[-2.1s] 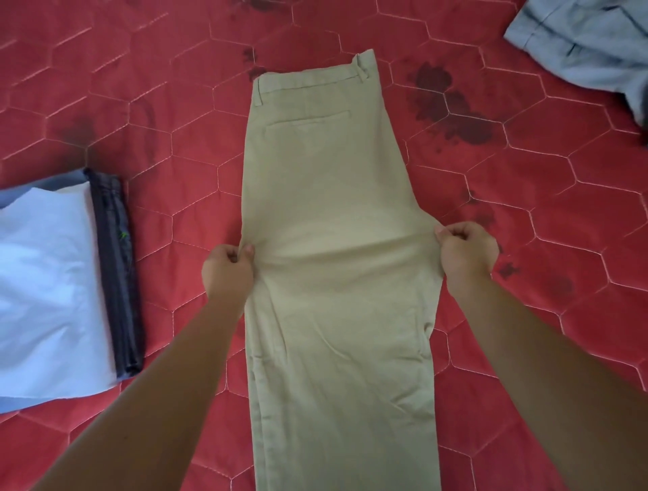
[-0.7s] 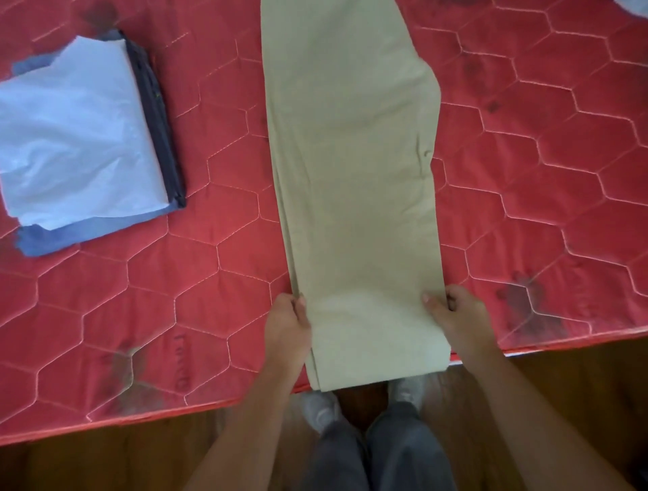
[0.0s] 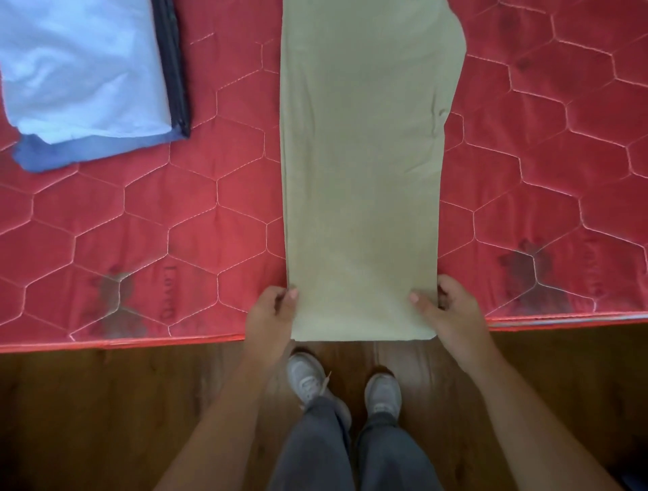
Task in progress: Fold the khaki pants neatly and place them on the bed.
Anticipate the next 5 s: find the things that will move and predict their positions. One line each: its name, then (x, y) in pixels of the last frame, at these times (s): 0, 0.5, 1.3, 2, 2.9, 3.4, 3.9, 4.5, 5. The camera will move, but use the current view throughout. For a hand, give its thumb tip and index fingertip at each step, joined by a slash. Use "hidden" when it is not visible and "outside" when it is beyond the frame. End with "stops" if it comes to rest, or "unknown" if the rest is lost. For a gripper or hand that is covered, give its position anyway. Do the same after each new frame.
khaki pants: (364, 152) (360, 174) (359, 188) (353, 230) (352, 256) (349, 300) (393, 250) (365, 119) (361, 97)
left hand: (293, 287)/(295, 299) (270, 292)/(279, 302) (290, 338)/(281, 332) (285, 407)/(278, 385) (276, 468)/(263, 458) outside outside/(275, 486) (291, 204)/(287, 214) (303, 77)/(299, 92)
right hand: (410, 292)/(412, 283) (401, 298)/(400, 289) (402, 324)/(422, 314) (400, 400)/(425, 371) outside/(433, 477) outside outside (431, 201)/(435, 197) (412, 78)/(415, 82)

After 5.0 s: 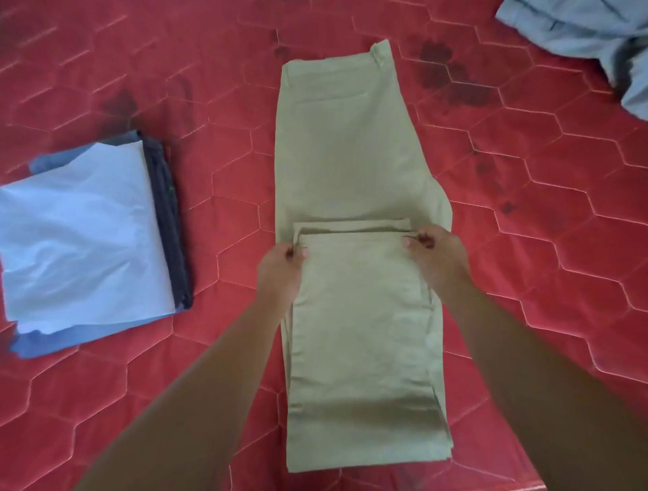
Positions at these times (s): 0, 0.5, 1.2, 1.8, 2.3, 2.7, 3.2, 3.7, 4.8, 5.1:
khaki pants: (359, 258) (362, 256) (364, 285) (367, 300) (412, 411) (404, 332) (380, 266) (368, 233) (358, 215) (358, 215)
left hand: (301, 244)/(299, 257) (312, 268)/(294, 253) (339, 423)/(327, 384) (304, 447)/(285, 411) outside (347, 486)/(327, 457) (304, 259)/(305, 259) (295, 178)/(291, 166) (329, 181)/(322, 157) (327, 203)/(316, 177)
right hand: (407, 237)/(410, 242) (404, 239)/(408, 232) (407, 411)/(408, 371) (434, 433)/(462, 393) outside outside/(529, 436) (449, 249)/(456, 243) (411, 165)/(413, 149) (349, 192)/(346, 169) (440, 192)/(440, 168)

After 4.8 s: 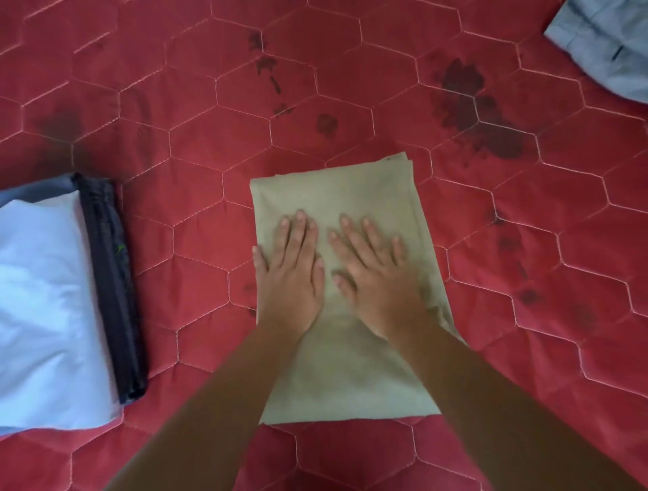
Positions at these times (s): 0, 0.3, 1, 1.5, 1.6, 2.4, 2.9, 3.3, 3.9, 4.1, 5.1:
khaki pants: (346, 294) (346, 294) (346, 294) (347, 305) (345, 317) (269, 352) stops
stack of folded white and blue clothes: (51, 309) (51, 309) (51, 309) (51, 309) (51, 309) (51, 309) (51, 309) (43, 311) outside (7, 346) (269, 367)
left hand: (314, 255)/(308, 218) (310, 283)/(299, 245) (308, 365)/(293, 322) (284, 355)/(265, 311) (275, 361)/(260, 317) (80, 421)/(86, 390) outside outside outside outside (206, 427)/(180, 371)
right hand: (338, 270)/(338, 233) (449, 278)/(452, 242) (430, 359)/(439, 316) (408, 358)/(431, 302) (397, 372)/(415, 318) (231, 386)/(241, 342) (64, 314)/(66, 263) (73, 316)/(69, 264) (16, 314)/outside (56, 339)/(29, 271) (343, 388)/(346, 342)

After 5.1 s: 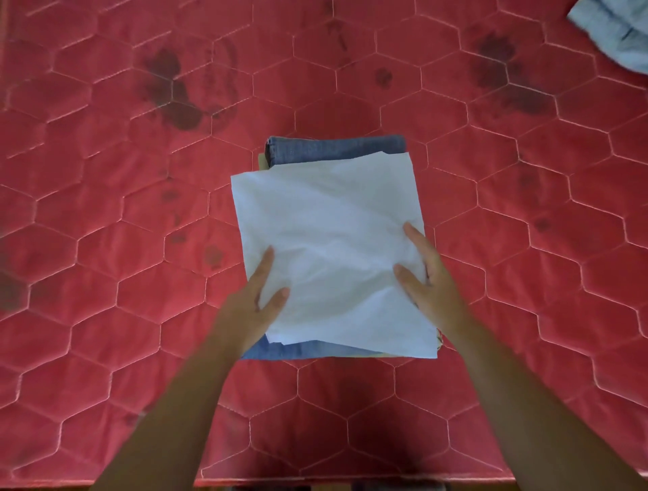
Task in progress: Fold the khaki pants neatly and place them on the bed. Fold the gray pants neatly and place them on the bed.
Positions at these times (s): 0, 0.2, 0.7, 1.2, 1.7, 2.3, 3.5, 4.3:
khaki pants: (370, 355) (370, 355) (370, 355) (377, 355) (370, 354) (255, 343) hidden hidden
stack of folded white and blue clothes: (334, 251) (335, 252) (327, 251) (325, 253) (317, 248) (178, 245) hidden hidden
gray pants: (618, 30) (618, 30) (618, 30) (618, 30) (618, 30) (618, 30) (618, 30) outside
left hand: (288, 285)/(271, 241) (287, 279)/(263, 239) (285, 263)/(259, 217) (295, 298)/(247, 255) (275, 295)/(240, 251) (138, 282)/(110, 252) (594, 177)/(585, 146) (582, 178)/(564, 152)
right hand: (395, 264)/(403, 222) (389, 260)/(403, 221) (380, 241)/(400, 198) (387, 279)/(418, 234) (371, 274)/(391, 235) (228, 274)/(251, 231) outside outside

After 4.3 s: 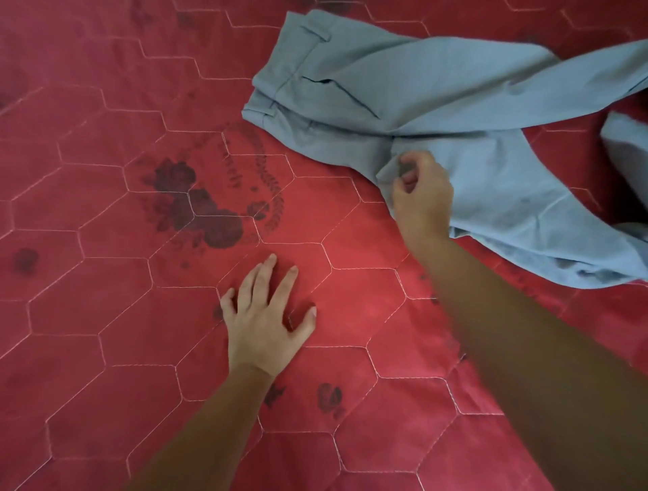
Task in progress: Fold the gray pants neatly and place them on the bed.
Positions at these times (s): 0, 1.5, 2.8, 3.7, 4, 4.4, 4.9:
gray pants: (461, 147) outside outside hidden hidden hidden hidden
left hand: (311, 307)/(292, 272) outside (3, 382)/(4, 360) unknown
right hand: (406, 179)/(400, 159) outside (138, 361)/(123, 334) unknown

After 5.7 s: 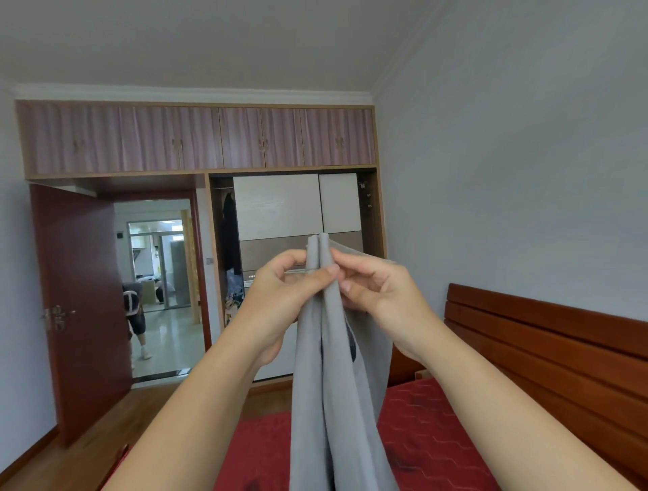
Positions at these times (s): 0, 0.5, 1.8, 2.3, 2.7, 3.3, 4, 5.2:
gray pants: (339, 390) (340, 394) (304, 334) (305, 425) outside outside outside outside
left hand: (339, 265)/(335, 257) (300, 272)/(312, 256) (188, 204)/(195, 189) (106, 209)/(105, 181) outside (208, 446)/(209, 438) outside outside
right hand: (338, 282)/(327, 242) (396, 294)/(402, 266) (337, 211)/(344, 195) (352, 208)/(364, 177) (346, 148)/(368, 75) (319, 435)/(326, 418) outside/(323, 487) outside

